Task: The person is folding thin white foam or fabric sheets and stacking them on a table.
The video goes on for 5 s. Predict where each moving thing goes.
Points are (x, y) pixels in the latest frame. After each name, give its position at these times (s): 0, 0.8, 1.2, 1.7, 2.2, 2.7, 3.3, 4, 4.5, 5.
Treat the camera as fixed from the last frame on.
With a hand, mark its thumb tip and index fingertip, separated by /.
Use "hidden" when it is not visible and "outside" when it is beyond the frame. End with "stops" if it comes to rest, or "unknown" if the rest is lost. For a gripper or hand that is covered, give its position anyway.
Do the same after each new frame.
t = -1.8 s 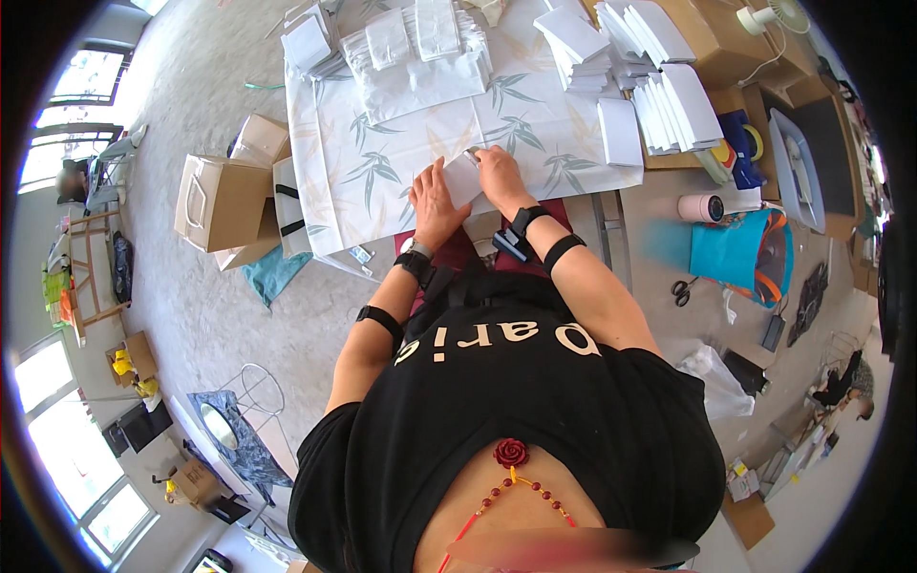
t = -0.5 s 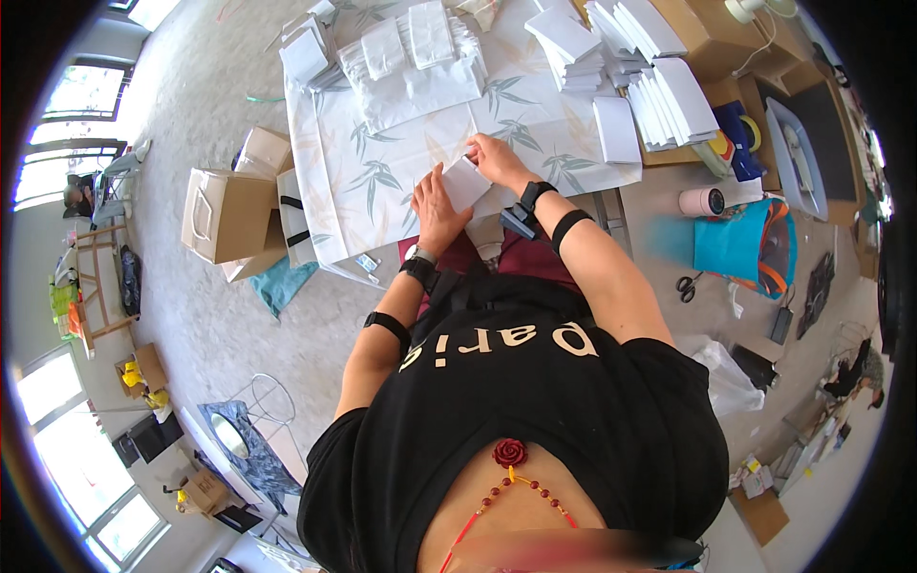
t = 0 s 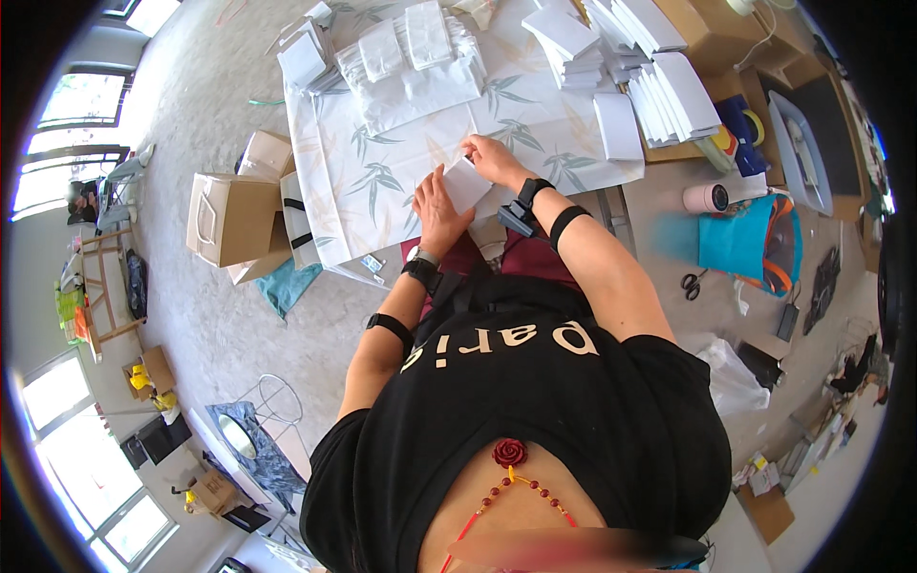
small white cardboard box: (466, 183) (464, 184) (463, 155) (475, 158) (477, 168) (498, 227) (498, 238) (498, 243) stops
left hand: (470, 209)/(440, 165) (470, 210)/(439, 165) (477, 173)/(438, 146) (473, 168)/(458, 149) (461, 159)/(444, 139) (475, 217)/(470, 199) (473, 208)/(476, 208) (474, 211)/(477, 216) (472, 209)/(470, 200) (475, 218)/(482, 215)
right hand: (468, 153)/(462, 145) (475, 168)/(472, 159) (477, 160)/(484, 142) (489, 162)/(488, 138) (488, 155)/(496, 127) (510, 214)/(514, 182) (514, 205)/(509, 199) (508, 207)/(501, 210) stops

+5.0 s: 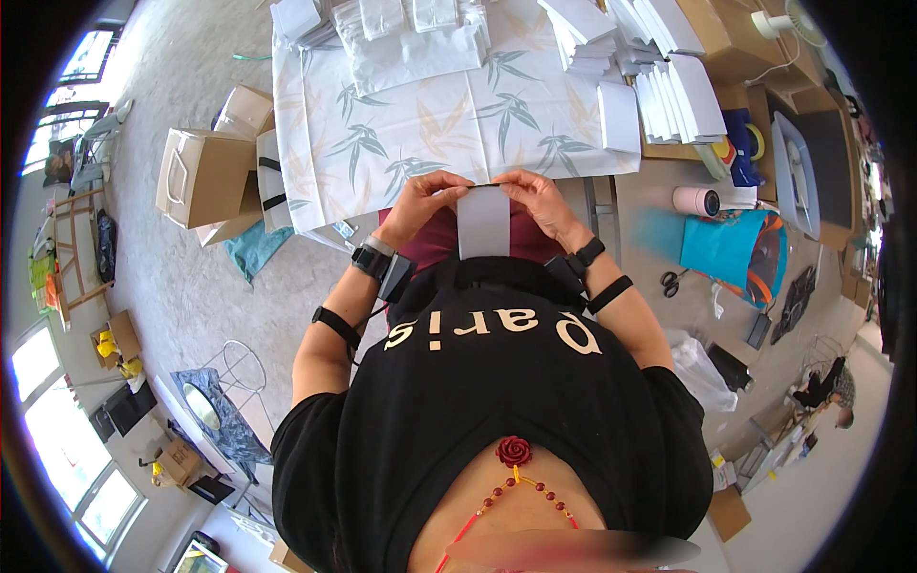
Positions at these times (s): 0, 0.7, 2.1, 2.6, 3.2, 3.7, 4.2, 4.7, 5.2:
small white cardboard box: (484, 222) (484, 220) (486, 220) (485, 223) (487, 229) (499, 152) (575, 14) stops
left hand: (462, 191)/(469, 188) (468, 185)/(469, 184) (471, 185)/(472, 185) (472, 190)/(474, 186) (471, 204)/(474, 198) (469, 176)/(459, 143) (457, 182)/(448, 153) (455, 84)/(444, 61) (571, 53)/outside
right hand: (505, 188)/(494, 183) (498, 186)/(492, 185) (503, 183)/(496, 185) (507, 193)/(501, 185) (503, 203)/(500, 194) (530, 134)/(529, 126) (585, 41)/(575, 43) (532, 120)/(532, 112) (524, 125)/(525, 113)

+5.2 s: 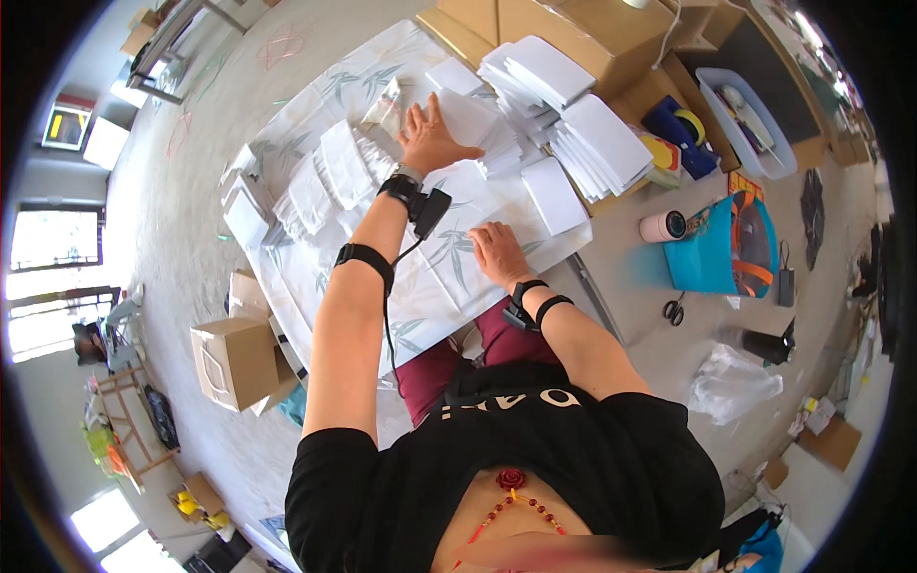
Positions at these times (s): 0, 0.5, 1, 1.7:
left hand: (481, 159)/(428, 98) (477, 152)/(433, 91) (419, 133)/(374, 115) (333, 218)/(321, 195)

